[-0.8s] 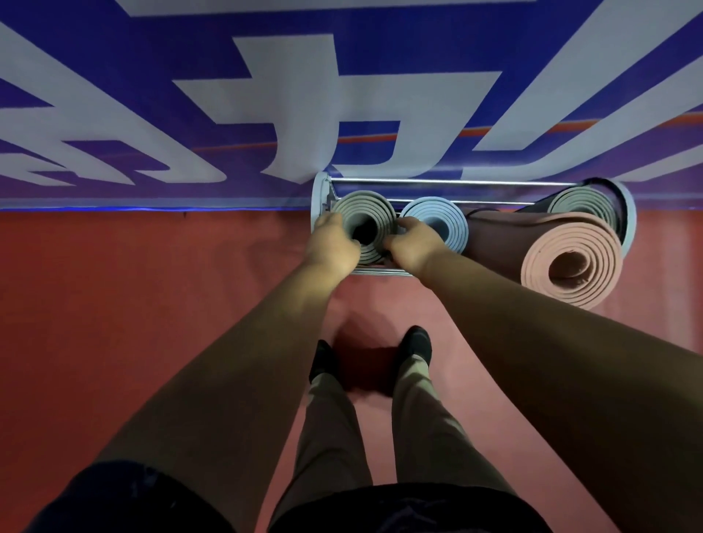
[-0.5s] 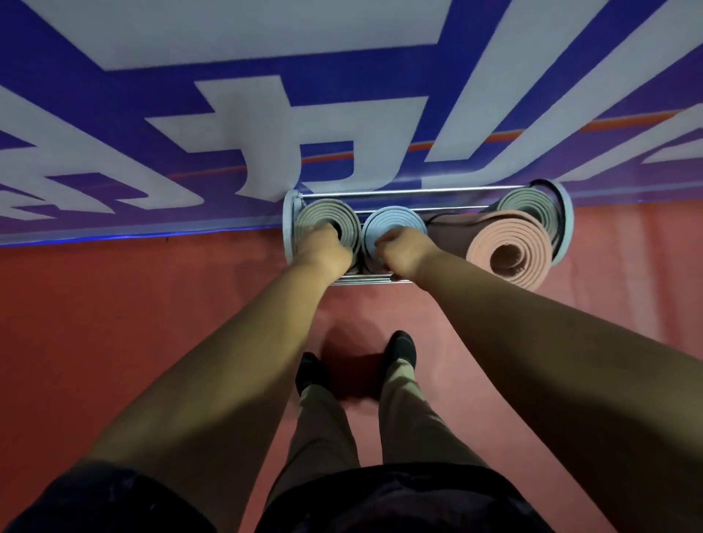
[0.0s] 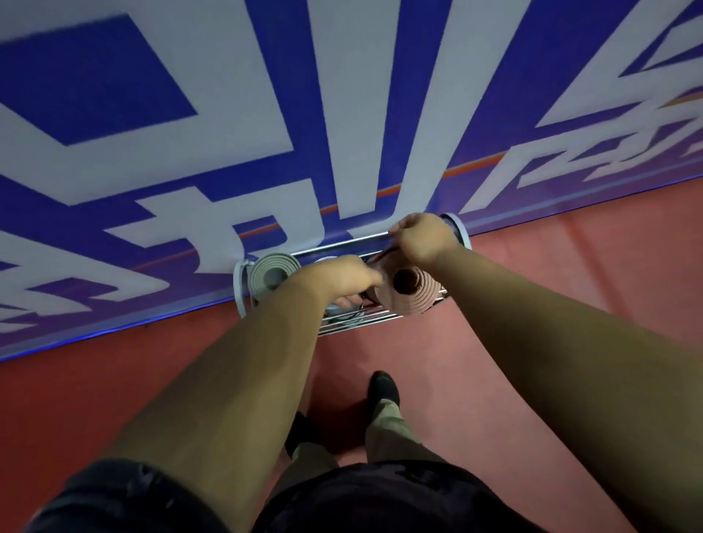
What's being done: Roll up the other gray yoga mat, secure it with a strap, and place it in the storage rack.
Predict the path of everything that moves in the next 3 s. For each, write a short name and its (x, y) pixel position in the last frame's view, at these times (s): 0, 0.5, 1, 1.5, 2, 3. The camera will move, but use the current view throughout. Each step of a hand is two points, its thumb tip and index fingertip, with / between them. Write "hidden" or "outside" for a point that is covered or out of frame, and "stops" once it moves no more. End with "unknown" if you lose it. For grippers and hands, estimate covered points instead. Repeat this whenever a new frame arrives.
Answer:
rolled pink yoga mat: (404, 281) (399, 277) (385, 245) (382, 260) (379, 272) (379, 271)
left hand: (379, 282)/(372, 286) (399, 282)/(372, 263) (394, 236)/(364, 241) unknown
right hand: (401, 236)/(392, 239) (410, 276)/(421, 250) (402, 234)/(412, 228) (394, 251)/(401, 246) (388, 264)/(395, 262) (393, 272)/(398, 261)

